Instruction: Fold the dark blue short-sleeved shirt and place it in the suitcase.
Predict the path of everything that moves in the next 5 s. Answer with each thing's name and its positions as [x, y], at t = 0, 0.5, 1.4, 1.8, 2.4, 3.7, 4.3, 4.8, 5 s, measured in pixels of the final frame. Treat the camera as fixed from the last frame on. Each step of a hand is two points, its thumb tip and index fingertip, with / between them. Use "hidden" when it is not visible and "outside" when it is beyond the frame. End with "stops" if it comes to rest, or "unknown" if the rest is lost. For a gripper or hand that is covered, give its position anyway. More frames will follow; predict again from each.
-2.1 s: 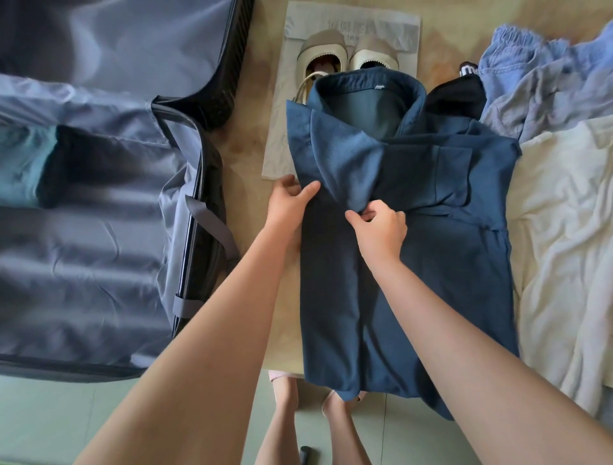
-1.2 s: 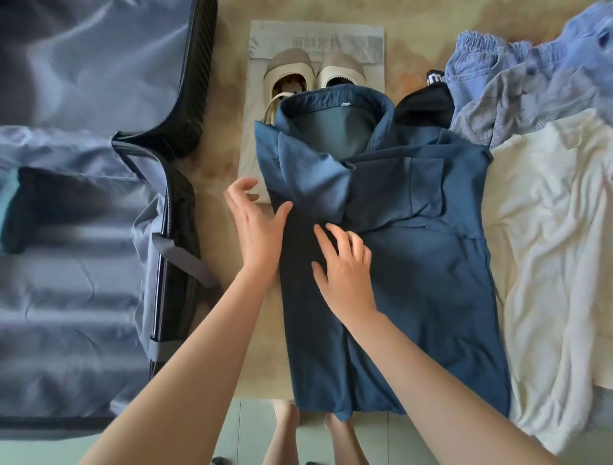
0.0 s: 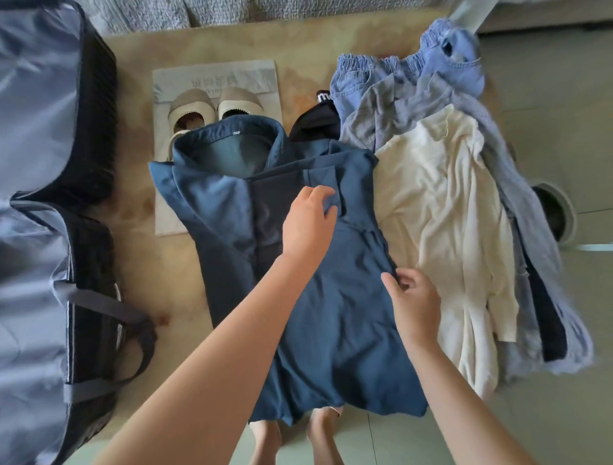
dark blue collared shirt: [321, 273] [290, 248] [276, 245] [279, 267] [266, 269] [260, 277] stops
left hand: [330, 204]/[330, 190] [380, 194]/[345, 175] [333, 172]/[327, 166] [260, 193]/[257, 188] [237, 198]/[224, 190] [292, 371]/[285, 371] [288, 407]/[281, 403] [281, 393]/[280, 394] [285, 401]/[283, 405]
right hand: [386, 273]/[395, 270] [369, 273]/[373, 267] [356, 281]/[359, 276] [296, 311]/[296, 305] [276, 325]/[268, 304] [328, 413]/[337, 413] [325, 420]/[325, 415] [320, 423]/[306, 396] [327, 425]/[313, 397]

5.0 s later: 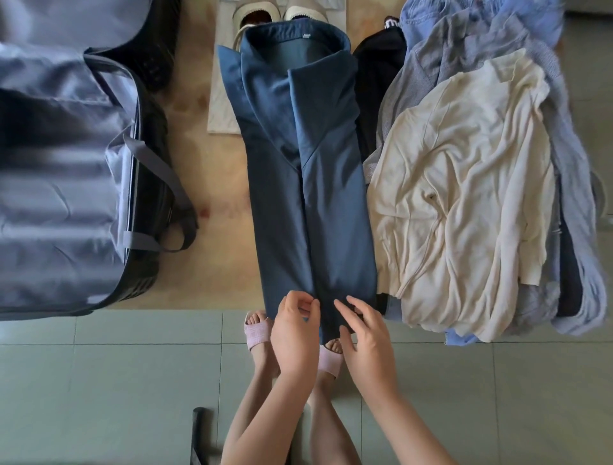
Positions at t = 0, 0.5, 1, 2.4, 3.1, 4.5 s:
dark blue collared shirt: [306, 182] [309, 184] [309, 185] [305, 177] [309, 178] [311, 220]
left hand: [313, 299]/[310, 303] [284, 303]/[279, 294] [274, 326]/[273, 333] [256, 164]/[250, 164] [275, 318]/[270, 312] [301, 371]/[289, 367]
right hand: [347, 328]/[338, 303] [362, 319]/[367, 299] [360, 301]/[369, 308] [299, 208]/[307, 173] [359, 318]/[371, 304] [356, 368]/[362, 346]

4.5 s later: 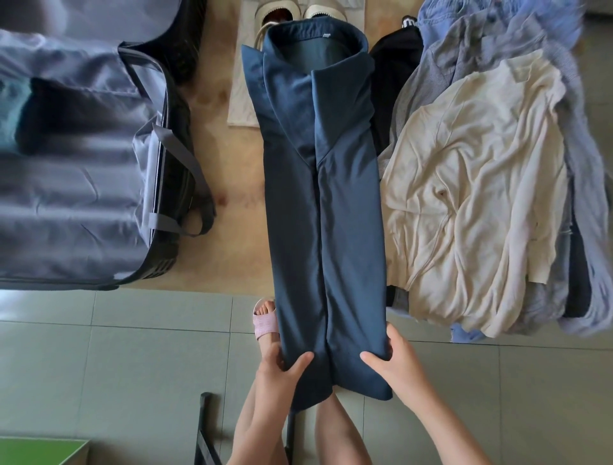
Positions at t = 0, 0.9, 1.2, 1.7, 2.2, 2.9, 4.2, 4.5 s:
dark blue collared shirt: [323, 211] [324, 211] [324, 203] [321, 169] [321, 166] [320, 168] [316, 148] [316, 148]
left hand: [308, 355]/[297, 351] [308, 368]/[285, 333] [302, 338]/[290, 306] [282, 228]/[259, 220] [275, 277]/[270, 277] [288, 316]/[288, 279] [275, 193]/[256, 183] [267, 203]/[255, 192]
right hand: [361, 355]/[367, 335] [370, 365]/[385, 321] [382, 332]/[385, 302] [373, 232]/[386, 211] [367, 271]/[378, 263] [367, 308]/[365, 268] [354, 185]/[374, 164] [363, 202]/[374, 180]

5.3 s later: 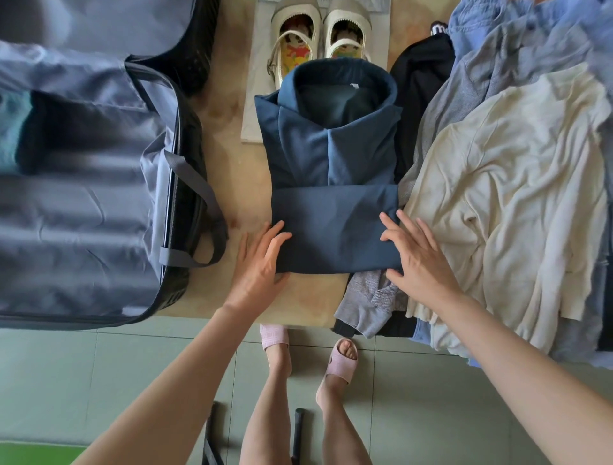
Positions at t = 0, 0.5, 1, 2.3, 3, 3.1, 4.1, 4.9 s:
dark blue collared shirt: [333, 175] [334, 174] [336, 229] [329, 217] [335, 222] [335, 222] [242, 152] [98, 173]
left hand: [282, 275]/[288, 238] [283, 259]/[282, 249] [261, 224]/[263, 229] [287, 226]/[278, 205] [268, 227]/[265, 176] [274, 219]/[267, 172] [59, 114]/[13, 1] outside
right hand: [394, 271]/[385, 242] [399, 253]/[393, 243] [409, 217]/[407, 214] [369, 214]/[370, 183] [368, 230]/[371, 190] [366, 233]/[366, 190] [216, 128]/[202, 18] outside

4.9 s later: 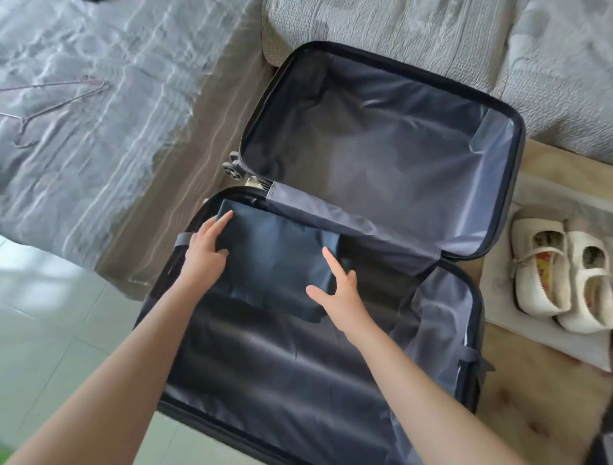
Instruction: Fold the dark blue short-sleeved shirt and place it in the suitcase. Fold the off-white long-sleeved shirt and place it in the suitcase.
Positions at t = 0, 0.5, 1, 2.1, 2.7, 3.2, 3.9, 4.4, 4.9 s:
dark blue collared shirt: [273, 261] [274, 264] [272, 267] [250, 256] stops
left hand: [221, 252]/[229, 210] [268, 266]/[254, 228] [270, 275]/[248, 231] [575, 363]/[575, 325] outside outside [612, 391]/[600, 390] [521, 370]/[508, 358] [541, 373]/[531, 348]
right hand: [308, 286]/[321, 243] [279, 294]/[312, 241] [274, 303]/[306, 245] outside outside outside outside outside outside

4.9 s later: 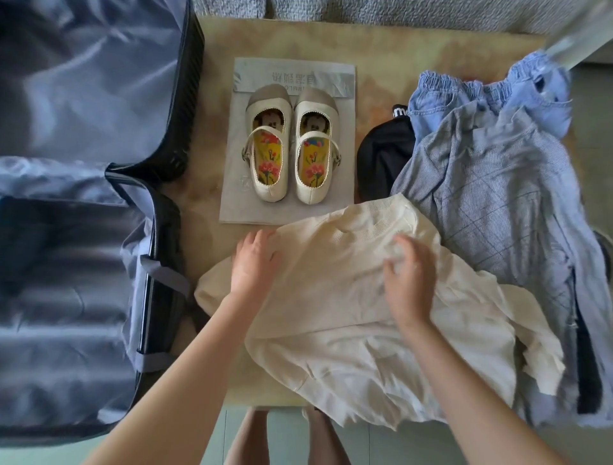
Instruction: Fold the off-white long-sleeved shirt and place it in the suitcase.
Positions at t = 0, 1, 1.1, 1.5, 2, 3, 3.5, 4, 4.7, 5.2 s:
off-white long-sleeved shirt: [369, 316] [353, 285] [348, 289] [354, 289] [362, 294] [340, 296] [341, 292] [336, 292] stops
left hand: [275, 252]/[271, 232] [219, 177]/[220, 182] [242, 190]/[228, 182] [274, 320]/[257, 315] [293, 343]/[291, 348] [228, 347]/[225, 345] [233, 282]/[234, 284] [230, 269]/[224, 272] [234, 271]/[239, 253] [233, 213]/[225, 200]
right hand: [385, 264]/[394, 239] [422, 163]/[417, 160] [411, 179]/[416, 168] [376, 315]/[378, 297] [329, 373]/[342, 362] [310, 367]/[312, 362] [358, 328]/[366, 296] [365, 296]/[370, 277] [353, 286]/[362, 253] [392, 212]/[417, 196]

